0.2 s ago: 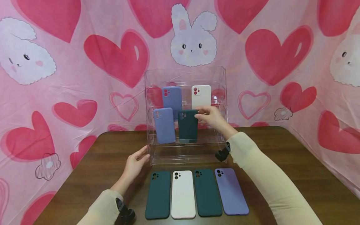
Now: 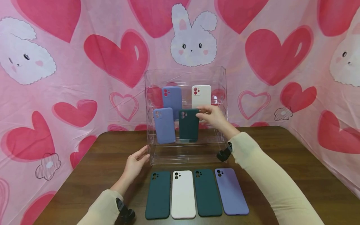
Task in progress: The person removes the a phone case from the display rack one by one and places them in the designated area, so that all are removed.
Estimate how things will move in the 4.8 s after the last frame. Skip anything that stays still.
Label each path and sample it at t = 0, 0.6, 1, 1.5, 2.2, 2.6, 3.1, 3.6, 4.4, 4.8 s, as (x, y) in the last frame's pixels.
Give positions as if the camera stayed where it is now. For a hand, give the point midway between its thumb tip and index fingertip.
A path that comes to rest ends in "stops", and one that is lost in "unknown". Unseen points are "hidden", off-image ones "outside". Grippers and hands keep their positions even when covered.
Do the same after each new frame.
dark green phone case: (189, 126) (195, 124) (201, 130) (211, 141) (231, 153) (248, 163) (255, 180) (255, 187) (255, 188) (254, 191)
right hand: (196, 112) (205, 109) (211, 114) (220, 124) (242, 135) (255, 147) (257, 162) (255, 169) (254, 171) (254, 162)

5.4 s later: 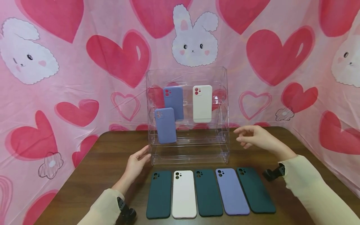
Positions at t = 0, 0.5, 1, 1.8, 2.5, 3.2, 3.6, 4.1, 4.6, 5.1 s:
purple phone case: (165, 126) (165, 126) (165, 126) (165, 126) (166, 127) (172, 123) (177, 124) (186, 134) (201, 139) (218, 142)
right hand: (236, 138) (206, 124) (185, 114) (172, 115) (172, 118) (179, 113) (185, 115) (196, 122) (211, 125) (230, 128)

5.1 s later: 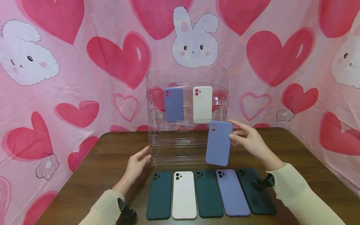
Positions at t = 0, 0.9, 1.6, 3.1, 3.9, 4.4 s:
purple phone case: (219, 143) (257, 161) (276, 178) (281, 189) (278, 190) (278, 190)
right hand: (230, 129) (264, 144) (281, 161) (281, 174) (275, 140) (256, 112)

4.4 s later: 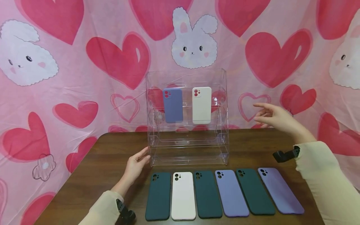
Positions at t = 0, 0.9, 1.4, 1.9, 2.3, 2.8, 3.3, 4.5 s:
white phone case: (201, 105) (201, 105) (201, 105) (201, 105) (202, 106) (203, 106) (208, 101) (247, 114)
right hand: (255, 112) (224, 93) (214, 91) (211, 91) (211, 95) (212, 94) (218, 90) (262, 104)

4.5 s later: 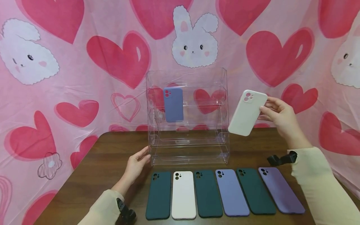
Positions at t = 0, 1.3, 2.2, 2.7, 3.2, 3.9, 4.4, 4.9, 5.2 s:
white phone case: (247, 113) (258, 142) (255, 146) (256, 148) (253, 148) stops
right hand: (262, 103) (268, 132) (265, 140) (263, 144) (262, 145) (263, 141) (260, 119) (244, 97) (223, 95)

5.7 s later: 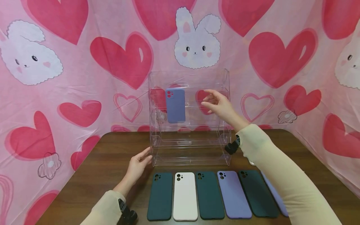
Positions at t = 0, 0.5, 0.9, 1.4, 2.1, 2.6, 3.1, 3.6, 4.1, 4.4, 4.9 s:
purple phone case: (175, 106) (175, 106) (175, 106) (175, 106) (174, 111) (177, 108) (184, 105) (196, 105) (213, 107) (225, 108) (248, 110)
right hand: (203, 97) (192, 100) (187, 101) (183, 100) (181, 107) (184, 104) (192, 102) (204, 102) (223, 104) (234, 105) (260, 107)

